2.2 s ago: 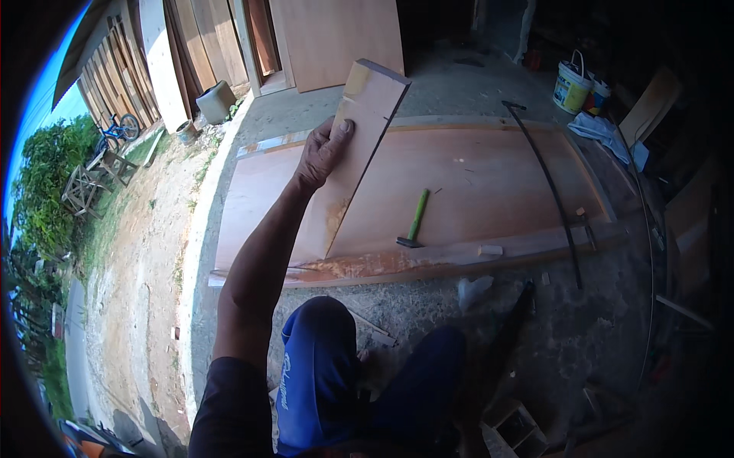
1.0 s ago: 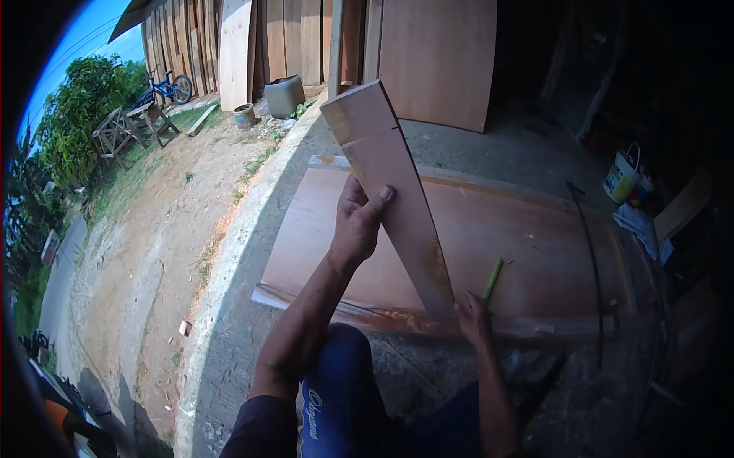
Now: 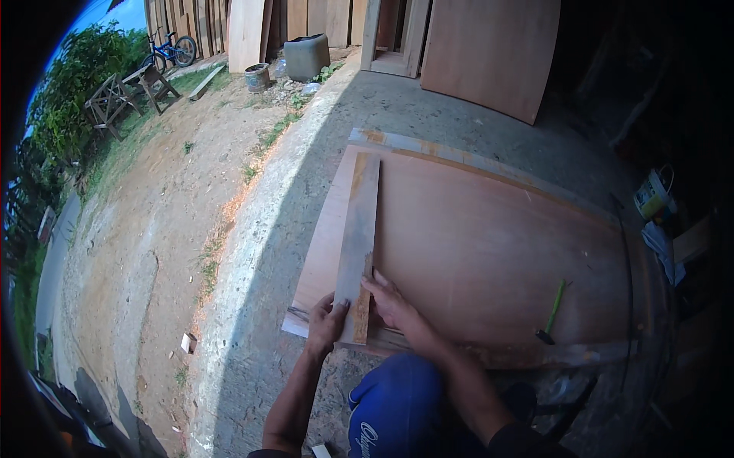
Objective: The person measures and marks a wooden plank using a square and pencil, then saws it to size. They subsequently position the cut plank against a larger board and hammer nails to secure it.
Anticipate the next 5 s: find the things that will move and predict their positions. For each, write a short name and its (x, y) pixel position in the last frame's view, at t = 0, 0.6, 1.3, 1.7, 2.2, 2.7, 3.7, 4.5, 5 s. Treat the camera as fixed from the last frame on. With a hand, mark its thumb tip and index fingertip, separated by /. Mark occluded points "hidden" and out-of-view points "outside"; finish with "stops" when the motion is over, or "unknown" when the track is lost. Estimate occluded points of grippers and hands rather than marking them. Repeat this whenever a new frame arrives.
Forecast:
short wooden plank: (359, 243) (344, 216) (336, 224) (331, 225) (328, 227) (341, 221) (335, 226) stops
left hand: (346, 300)/(348, 292) (322, 276)/(326, 270) (292, 290)/(294, 286) (296, 302)/(299, 304) (287, 297)/(295, 301) (309, 273)/(308, 291) (298, 291)/(295, 287) (321, 308)/(302, 298) (319, 306)/(301, 297)
right hand: (365, 276)/(362, 269) (385, 308)/(391, 288) (380, 313)/(382, 295) (329, 317)/(332, 297) (327, 314)/(329, 297) (325, 292)/(335, 275) (325, 286)/(328, 273) (328, 290)/(339, 267) (331, 315)/(329, 284)

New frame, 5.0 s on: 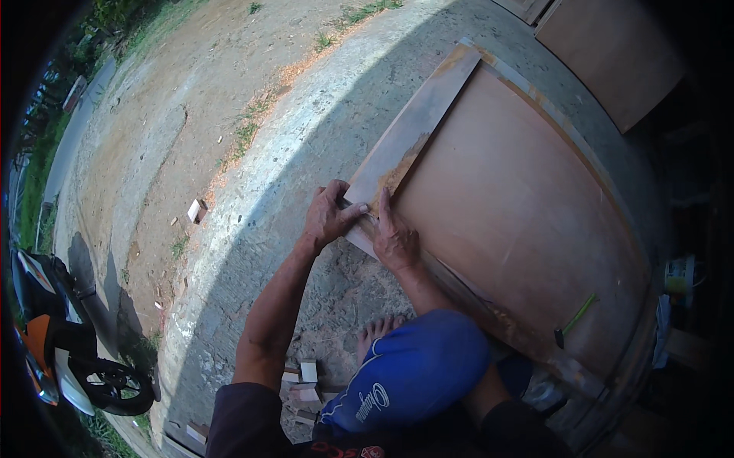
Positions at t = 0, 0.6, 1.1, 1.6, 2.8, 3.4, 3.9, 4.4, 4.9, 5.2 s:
green-handled hammer: (576, 319) (576, 319) (575, 294) (459, 272) (371, 287) (385, 251) (390, 247) (370, 296) (385, 243) (371, 266)
left hand: (366, 209)/(345, 192) (371, 205)/(360, 196) (367, 204)/(357, 195) (365, 202)/(357, 193) (368, 200)/(357, 186) (370, 197)/(358, 183) (366, 190)/(346, 170) (366, 195)/(346, 193) stops
right hand: (375, 224)/(386, 188) (575, 340)/(590, 342) (560, 300)/(565, 298) (469, 245)/(449, 238) (414, 273)/(387, 253) (420, 269)/(391, 251) (413, 259)/(408, 227) (416, 279)/(383, 276) (416, 258)/(396, 235) (413, 275)/(393, 256)

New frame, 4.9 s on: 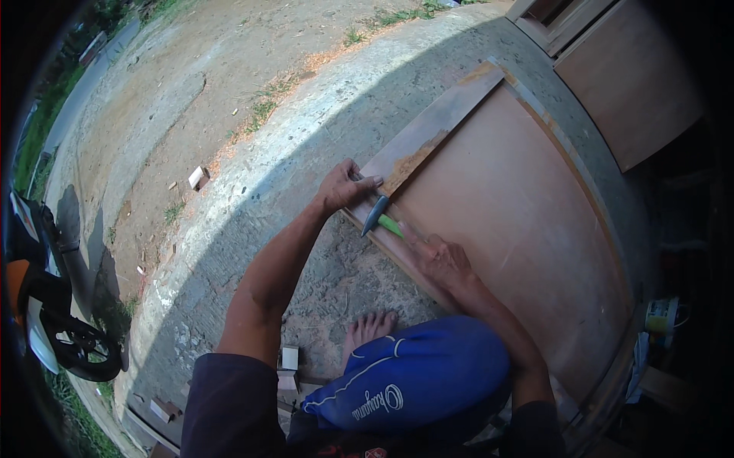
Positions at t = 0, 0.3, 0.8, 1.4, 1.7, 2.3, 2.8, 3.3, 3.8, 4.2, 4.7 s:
green-handled hammer: (392, 227) (380, 244) (406, 212) (419, 202) (402, 196) (407, 194) (392, 191) (387, 180) (387, 187) (399, 199) (499, 110)
left hand: (376, 183)/(355, 181) (371, 182)/(351, 180) (378, 183)/(353, 173) (376, 184)/(343, 170) (391, 197)/(347, 174) (382, 195)/(338, 174) (356, 172)/(343, 166) (336, 171)/(340, 169) (344, 161)/(345, 173) (377, 145)/(370, 158) (404, 148)/(375, 160)
right hand: (414, 253)/(399, 226) (410, 268)/(396, 244) (419, 242)/(420, 210) (421, 237)/(426, 200) (420, 231)/(419, 195) (406, 223)/(407, 184) (409, 226)/(405, 188) (399, 219)/(395, 182) (402, 226)/(402, 193) (410, 238)/(413, 205) (494, 137)/(503, 118)

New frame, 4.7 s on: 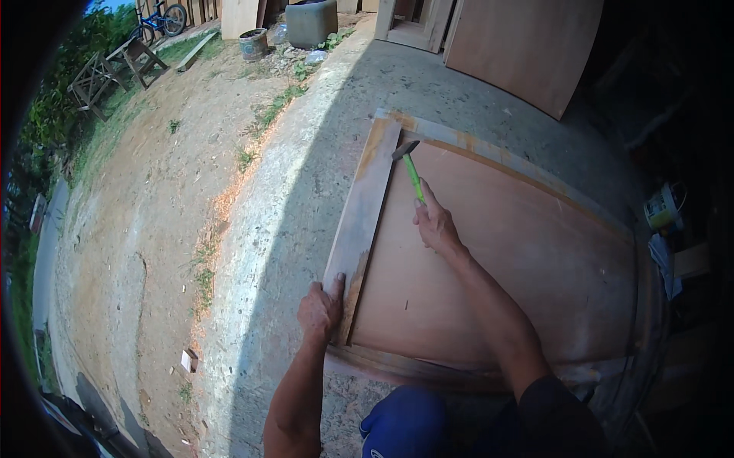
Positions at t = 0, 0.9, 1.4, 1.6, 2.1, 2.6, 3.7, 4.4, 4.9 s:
short wooden plank: (362, 218) (364, 213) (364, 213) (369, 215) (368, 216) (366, 217) (365, 217) (383, 221) (381, 222)
green-handled hammer: (414, 179) (396, 126) (411, 117) (429, 91) (410, 128) (408, 124) (457, 280) (458, 211) (416, 141)
left hand: (340, 277)/(323, 293) (341, 283)/(324, 299) (344, 284)/(328, 301) (343, 285)/(326, 302) (344, 284)/(328, 301) (342, 285)/(325, 304) (336, 276)/(324, 294) (360, 282)/(345, 301) (360, 289)/(345, 307)
right hand: (421, 212)/(422, 184) (410, 142)/(407, 122) (423, 126)/(420, 115) (429, 119)/(425, 100) (423, 134)/(413, 122) (422, 137)/(416, 121) (447, 303)/(451, 287) (459, 242)/(467, 215) (426, 172)/(425, 147)

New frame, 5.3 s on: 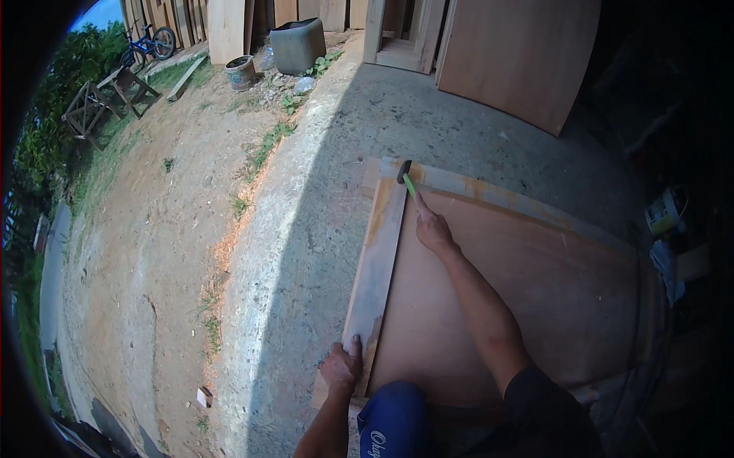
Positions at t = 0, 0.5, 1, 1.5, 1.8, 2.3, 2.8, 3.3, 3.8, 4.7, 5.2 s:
short wooden plank: (375, 271) (372, 273) (372, 271) (372, 282) (372, 290) (369, 288) (370, 287) (369, 286) (371, 284) (365, 297) (368, 290)
green-handled hammer: (412, 189) (430, 219) (416, 222) (421, 331) (429, 390) (397, 397) (387, 401) (387, 397) (418, 367) (407, 369) (389, 405)
left hand: (354, 339)/(342, 352) (355, 339)/(343, 353) (355, 339)/(343, 352) (360, 336)/(345, 347) (371, 339)/(355, 338) (372, 336)/(347, 330) (371, 336)/(350, 329) (370, 335)/(350, 331) (373, 333)/(341, 319) (329, 384)/(325, 380) (378, 336)/(344, 318)
right hand: (418, 217)/(419, 191) (429, 226)/(434, 215) (415, 232)/(422, 222) (418, 342)/(413, 344) (418, 396)/(412, 402) (399, 408)/(396, 416) (395, 412)/(392, 421) (397, 407)/(391, 413) (415, 398)/(417, 395) (409, 396)/(408, 393) (412, 421)/(399, 409)

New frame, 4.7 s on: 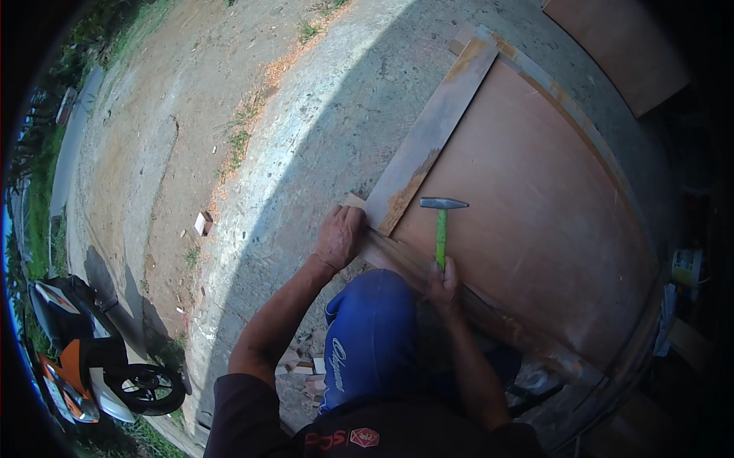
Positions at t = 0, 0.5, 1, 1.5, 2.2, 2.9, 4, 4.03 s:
short wooden plank: (430, 134) (434, 129) (434, 131) (443, 118) (444, 113) stops
green-handled hammer: (442, 235) (413, 265) (398, 253) (464, 184) (491, 52) (501, 89) (495, 52) (496, 53)
left hand: (354, 220)/(352, 214) (429, 179)/(395, 154) (431, 181)/(397, 157) (427, 187)/(394, 139) (427, 192)/(392, 147) stops
right hand: (433, 267)/(432, 264) (429, 295)/(425, 272) (424, 279)/(410, 255) (464, 224)/(472, 193) (499, 75)/(502, 52) (509, 94)/(514, 92) (502, 73)/(507, 51) (501, 76)/(506, 54)

